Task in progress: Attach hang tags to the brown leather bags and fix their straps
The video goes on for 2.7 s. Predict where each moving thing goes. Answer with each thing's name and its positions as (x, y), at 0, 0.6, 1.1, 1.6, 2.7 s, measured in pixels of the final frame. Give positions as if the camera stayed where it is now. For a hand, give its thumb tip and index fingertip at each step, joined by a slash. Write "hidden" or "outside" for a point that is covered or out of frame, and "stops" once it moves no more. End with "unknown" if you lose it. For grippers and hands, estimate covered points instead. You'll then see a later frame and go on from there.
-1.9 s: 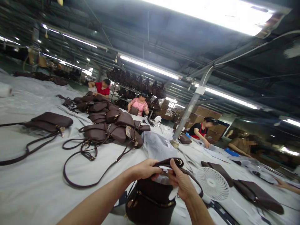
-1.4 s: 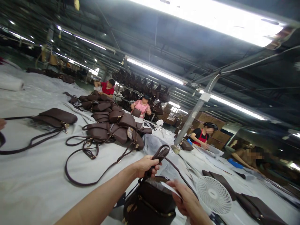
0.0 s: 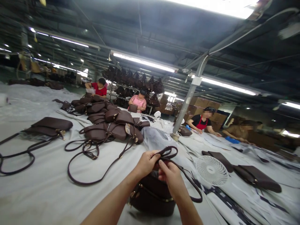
small white paper strip: (168, 177) (172, 175) (170, 174) (167, 171) (169, 166)
left hand: (161, 155)/(164, 159) (165, 171)/(166, 167) (165, 175)/(170, 160) (164, 176)/(166, 170) (163, 173)/(161, 175)
right hand: (158, 160)/(158, 162) (177, 175)/(173, 174) (169, 170)/(171, 165) (169, 167)/(171, 171) (175, 156)/(173, 159)

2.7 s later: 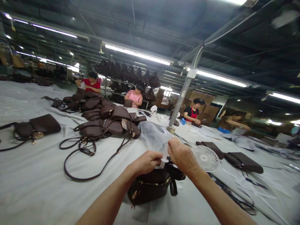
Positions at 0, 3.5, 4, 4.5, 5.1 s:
brown leather handbag with strap: (151, 186) (159, 175) (165, 177) (164, 190) (170, 191)
left hand: (159, 164)/(157, 167) (173, 195)/(171, 200) (152, 172)/(150, 174) (149, 178)/(150, 179) (181, 177)/(181, 176)

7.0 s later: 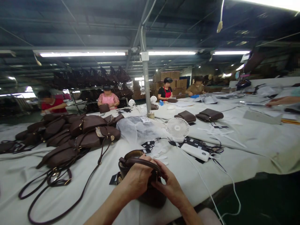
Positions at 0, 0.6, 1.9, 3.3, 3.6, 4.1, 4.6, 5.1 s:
brown leather handbag with strap: (146, 184) (144, 185) (143, 194) (160, 197) (154, 202) (154, 192) (151, 201) (155, 198)
left hand: (149, 172)/(158, 170) (156, 176)/(158, 176) (142, 175)/(147, 175) (151, 176)/(150, 181) (156, 181)/(150, 181) (162, 202)/(143, 167) (144, 211)/(148, 184) (148, 201)/(156, 202)
right hand: (152, 181)/(154, 160) (152, 185)/(151, 170) (148, 181)/(144, 174) (169, 171)/(168, 172) (160, 172)/(158, 166) (158, 172)/(158, 174) (159, 174)/(155, 176) (157, 173)/(156, 174)

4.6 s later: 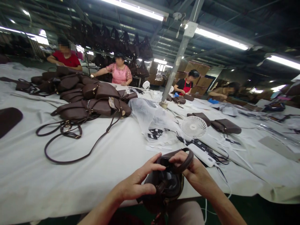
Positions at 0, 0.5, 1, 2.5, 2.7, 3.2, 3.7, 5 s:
brown leather handbag with strap: (164, 184) (169, 183) (172, 180) (170, 174) (167, 178) (167, 180) (170, 178) (174, 179)
left hand: (159, 191)/(165, 169) (162, 183)/(170, 187) (166, 190)/(170, 183) (172, 180)/(171, 170) (170, 194)/(173, 171) (171, 179)/(173, 173) (166, 169)/(167, 170) (168, 176)/(180, 167)
right hand: (176, 163)/(171, 163) (175, 162)/(171, 162) (179, 161)/(172, 165) (170, 161)/(170, 164) (173, 166)/(169, 161) (174, 162)/(171, 161) (174, 173)/(172, 172) (173, 179)/(169, 179)

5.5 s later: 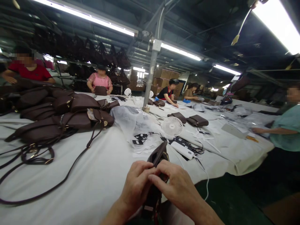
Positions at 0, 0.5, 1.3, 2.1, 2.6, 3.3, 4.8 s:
brown leather handbag with strap: (154, 184) (159, 173) (165, 171) (170, 183) (164, 180) (157, 175) (155, 177)
left hand: (153, 177)/(157, 172) (152, 181)/(160, 178) (165, 175)/(165, 170) (168, 167)/(170, 168) (154, 159)/(157, 163) (153, 172)/(153, 161) (147, 170)/(148, 170)
right hand: (154, 172)/(157, 178) (162, 153)/(159, 155) (165, 154)/(169, 160) (177, 175)/(169, 165) (174, 167)/(173, 172) (162, 155)/(161, 161) (160, 169)/(158, 162)

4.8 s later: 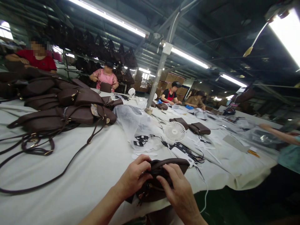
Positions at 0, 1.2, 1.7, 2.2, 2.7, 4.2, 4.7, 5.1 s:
brown leather handbag with strap: (157, 182) (158, 189) (161, 190) (169, 182) (173, 184) (172, 179) (151, 167) (152, 162)
left hand: (149, 174)/(150, 175) (158, 183)/(162, 184) (160, 190)/(169, 194) (162, 189)/(166, 190) (177, 204)/(179, 201) (171, 192)/(168, 168) (152, 178)/(152, 159) (151, 173)/(151, 157)
right hand: (162, 175)/(162, 167) (166, 177)/(167, 180) (169, 173)/(164, 166) (181, 175)/(184, 183) (188, 174)/(188, 181) (175, 169)/(177, 178) (150, 166)/(155, 174) (143, 164)/(147, 171)

